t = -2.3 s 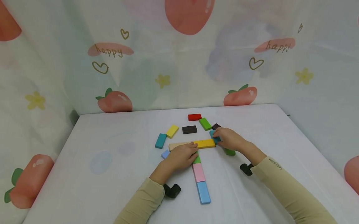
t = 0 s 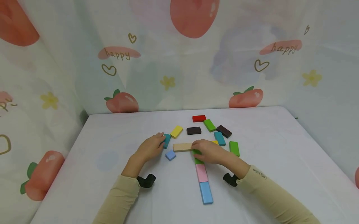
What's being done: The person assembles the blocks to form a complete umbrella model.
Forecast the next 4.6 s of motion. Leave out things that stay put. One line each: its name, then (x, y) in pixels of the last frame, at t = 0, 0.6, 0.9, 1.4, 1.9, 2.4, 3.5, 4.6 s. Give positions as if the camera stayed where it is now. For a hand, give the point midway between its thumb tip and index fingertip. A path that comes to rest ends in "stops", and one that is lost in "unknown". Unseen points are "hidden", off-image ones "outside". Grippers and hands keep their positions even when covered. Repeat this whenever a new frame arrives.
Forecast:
left hand: (172, 140) (172, 143) (173, 144) (174, 145) (176, 146) stops

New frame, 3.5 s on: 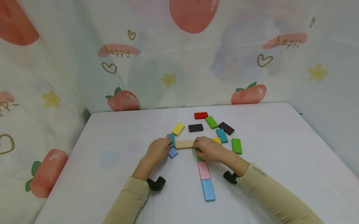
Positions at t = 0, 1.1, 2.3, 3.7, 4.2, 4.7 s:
right hand: (200, 151) (201, 151) (198, 149) (186, 134) (184, 133) (183, 132)

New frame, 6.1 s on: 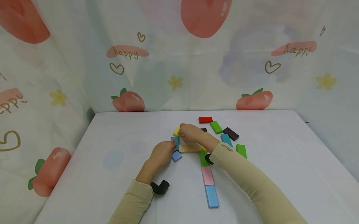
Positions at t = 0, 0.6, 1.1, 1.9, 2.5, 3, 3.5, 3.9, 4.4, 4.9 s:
dark brown block: (204, 130) (204, 130) (204, 130) (204, 130) (200, 132) (197, 133) (197, 133) (196, 130) (192, 127) (190, 125)
left hand: (183, 146) (183, 146) (183, 146) (183, 146) (185, 144) (188, 137) stops
right hand: (186, 136) (186, 136) (186, 136) (186, 136) (191, 130) (202, 132) (205, 134) (204, 132) (200, 129) (198, 128)

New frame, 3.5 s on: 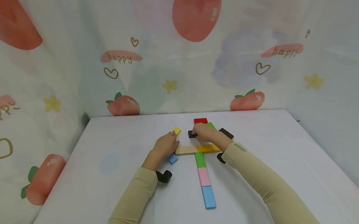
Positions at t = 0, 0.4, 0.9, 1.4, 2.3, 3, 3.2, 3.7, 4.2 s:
dark brown block: (192, 134) (191, 132) (188, 129) (185, 127) stops
right hand: (200, 135) (199, 133) (195, 130) (193, 129) stops

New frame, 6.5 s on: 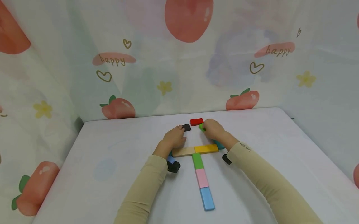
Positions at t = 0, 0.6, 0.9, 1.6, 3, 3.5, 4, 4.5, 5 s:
green rectangular block: (202, 128) (198, 127) (197, 127) (195, 128) stops
right hand: (211, 132) (207, 130) (206, 130) (204, 130) (203, 129) stops

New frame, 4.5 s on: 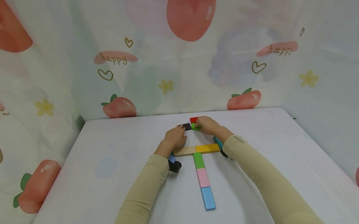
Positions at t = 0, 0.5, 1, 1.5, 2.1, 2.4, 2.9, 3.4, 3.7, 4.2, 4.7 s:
dark brown block: hidden hidden hidden hidden hidden hidden (224, 137) (223, 134) (223, 133) (223, 132) (216, 128)
right hand: (203, 128) (202, 129) (203, 129) (202, 128) (203, 128) (203, 128) (213, 125) (226, 133) (231, 135) (232, 134) (224, 131)

